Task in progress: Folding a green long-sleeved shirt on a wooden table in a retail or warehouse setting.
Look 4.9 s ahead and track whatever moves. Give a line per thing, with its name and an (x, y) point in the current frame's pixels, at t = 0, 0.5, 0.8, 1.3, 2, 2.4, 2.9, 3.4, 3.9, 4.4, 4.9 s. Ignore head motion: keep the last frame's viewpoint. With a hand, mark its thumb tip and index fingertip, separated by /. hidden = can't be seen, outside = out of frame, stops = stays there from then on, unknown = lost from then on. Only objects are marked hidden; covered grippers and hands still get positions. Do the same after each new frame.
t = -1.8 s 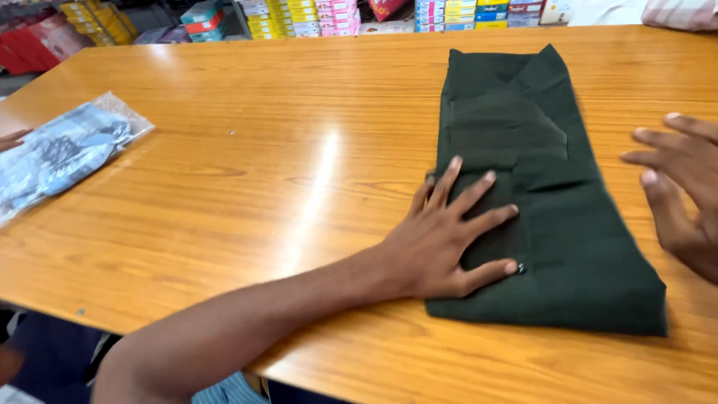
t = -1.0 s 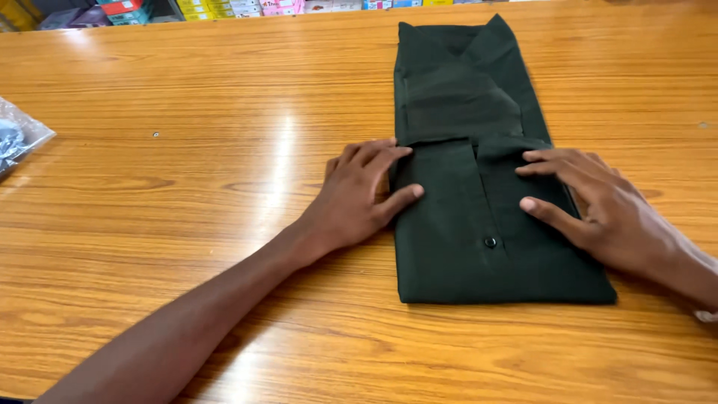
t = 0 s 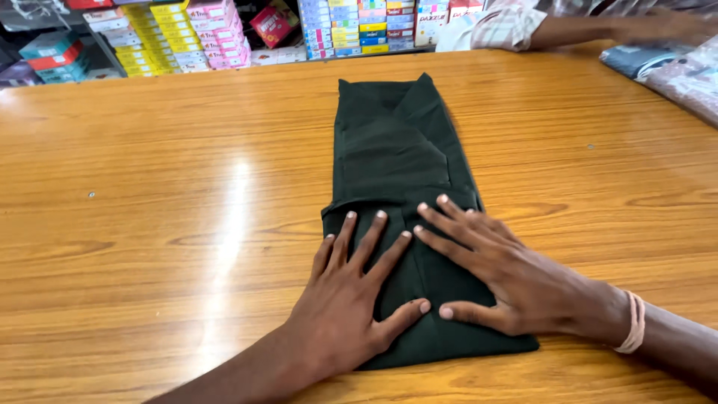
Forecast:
dark green long-sleeved shirt: (406, 213) (407, 234) (416, 243) (418, 238) (411, 246) (403, 240) (399, 214) (404, 218) (409, 244) (408, 241) (410, 250)
left hand: (425, 307)/(403, 235) (441, 349)/(395, 245) (443, 353)/(399, 252) (438, 354)/(438, 274) (420, 301)/(390, 224) (350, 224)/(350, 218) (390, 266)/(392, 219) (403, 298)/(380, 224) (408, 299)/(386, 225) (412, 303)/(382, 226) (412, 309)/(381, 227)
right hand: (442, 312)/(420, 229) (453, 304)/(420, 252) (486, 190)/(477, 182) (480, 219)/(484, 213) (444, 272)/(434, 239) (436, 286)/(414, 245) (435, 309)/(419, 290) (418, 348)/(396, 254) (431, 324)/(417, 223) (415, 323)/(413, 221) (416, 327)/(414, 226)

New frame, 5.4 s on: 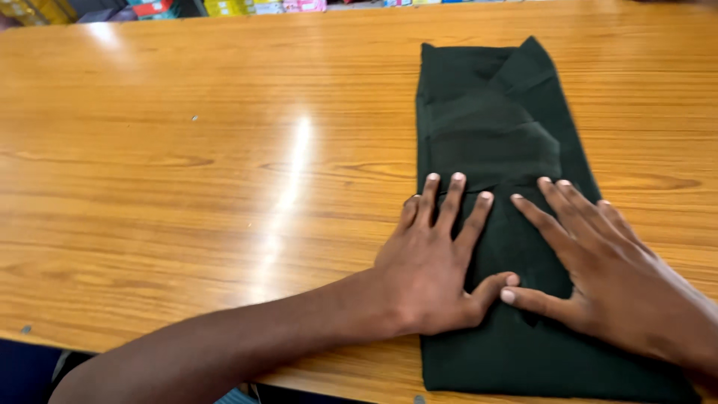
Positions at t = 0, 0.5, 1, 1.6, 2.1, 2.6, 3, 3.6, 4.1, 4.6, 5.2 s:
dark green long-sleeved shirt: (510, 213) (514, 203) (531, 194) (519, 211) (506, 225) (519, 216) (524, 214) (528, 216) (527, 204) stops
left hand: (511, 280)/(481, 193) (521, 282)/(486, 186) (530, 298)/(496, 196) (526, 323)/(486, 214) (508, 319)/(477, 218) (510, 301)/(485, 211) (518, 294)/(491, 204) (527, 287)/(485, 194) (551, 329)/(505, 216) (529, 305)/(487, 201) (527, 301)/(487, 198)
right hand: (509, 297)/(523, 198) (518, 295)/(534, 191) (524, 316)/(541, 201) (527, 339)/(532, 210) (509, 341)/(525, 225) (509, 322)/(532, 213) (514, 317)/(537, 207) (536, 279)/(537, 201) (543, 333)/(541, 222) (552, 286)/(556, 196) (564, 265)/(567, 182)

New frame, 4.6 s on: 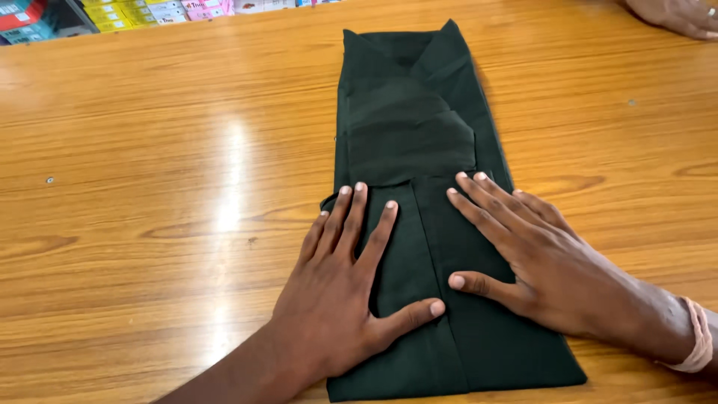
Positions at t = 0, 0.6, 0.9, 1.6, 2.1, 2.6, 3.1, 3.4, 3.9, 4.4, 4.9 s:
dark green long-sleeved shirt: (424, 208) (423, 205) (428, 207) (430, 217) (432, 217) (428, 205) (427, 202) (433, 211) (435, 233) (433, 227) (433, 208)
left hand: (437, 310)/(386, 204) (433, 306)/(385, 202) (435, 310)/(391, 208) (413, 306)/(396, 220) (414, 301)/(401, 214) (413, 294)/(400, 207) (413, 289)/(400, 205) (411, 296)/(399, 210) (416, 287)/(393, 226) (432, 314)/(398, 208) (432, 312)/(401, 205)
right hand: (458, 283)/(452, 187) (467, 258)/(462, 171) (477, 257)/(468, 172) (487, 255)/(472, 174) (484, 256)/(472, 173) (482, 248)/(475, 174) (477, 250)/(469, 171) (484, 256)/(474, 169) (494, 259)/(475, 179) (487, 299)/(461, 191) (487, 271)/(486, 173)

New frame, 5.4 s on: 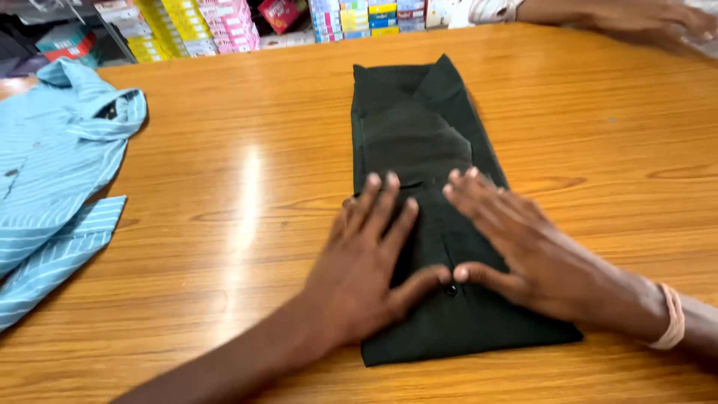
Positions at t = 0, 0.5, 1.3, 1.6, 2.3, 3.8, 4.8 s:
dark green long-sleeved shirt: (432, 208) (429, 201) (419, 175) (432, 160) (427, 271) (441, 208) (428, 200)
left hand: (442, 278)/(404, 200) (431, 283)/(400, 203) (453, 284)/(428, 261) (439, 251)/(415, 236) (401, 245)/(402, 223) (393, 214)/(378, 187) (398, 215)/(333, 151)
right hand: (462, 274)/(457, 181) (470, 245)/(475, 176) (473, 235)/(459, 184) (625, 289)/(472, 213) (507, 288)/(459, 271) (491, 180)/(488, 150) (471, 206)/(477, 145)

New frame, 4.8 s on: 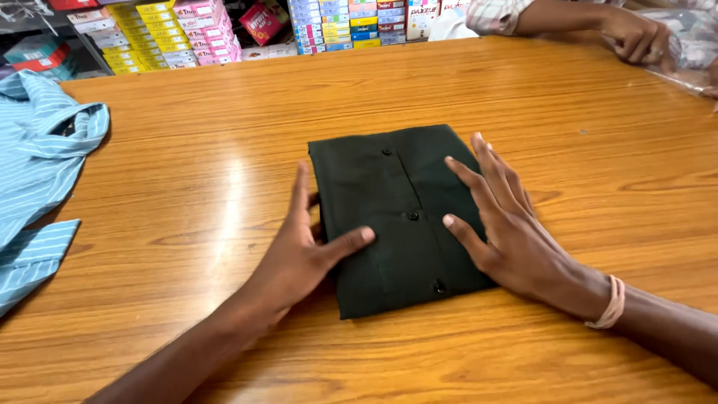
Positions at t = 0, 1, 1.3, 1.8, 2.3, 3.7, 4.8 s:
dark green long-sleeved shirt: (404, 219) (399, 240) (413, 272) (417, 273) (402, 289) (388, 259) (372, 229)
left hand: (372, 237)/(305, 168) (363, 234)/(301, 148) (376, 244)/(315, 162) (359, 220)/(321, 193) (332, 212)/(312, 182) (419, 307)/(403, 221) (377, 282)/(390, 242)
right hand: (449, 225)/(453, 161) (443, 239)/(431, 202) (449, 227)/(453, 209) (447, 232)/(440, 184) (438, 281)/(407, 225) (432, 343)/(416, 233) (449, 269)/(446, 205)

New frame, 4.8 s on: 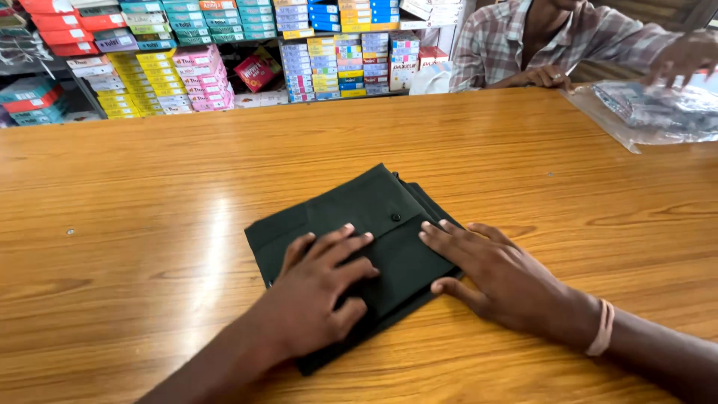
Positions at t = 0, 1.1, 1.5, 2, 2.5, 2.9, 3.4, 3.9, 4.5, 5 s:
dark green long-sleeved shirt: (359, 258) (359, 320) (360, 305) (368, 319) (377, 282) (381, 285) (383, 278) (384, 278) (380, 255) (395, 253)
left hand: (365, 310)/(376, 270) outside/(424, 365) (415, 374)/(448, 348) outside (404, 378)/(445, 363) (416, 390)/(468, 367) (420, 382)/(442, 358) (416, 375)/(439, 351) (388, 333)/(410, 303) (398, 304)/(372, 282)
right hand: (433, 294)/(428, 233) (428, 324)/(402, 288) (428, 289)/(411, 259) (426, 333)/(385, 266) (429, 262)/(410, 216) (435, 271)/(415, 214) (434, 268)/(412, 213) (435, 267)/(410, 213) (440, 263)/(422, 210) (450, 275)/(425, 262)

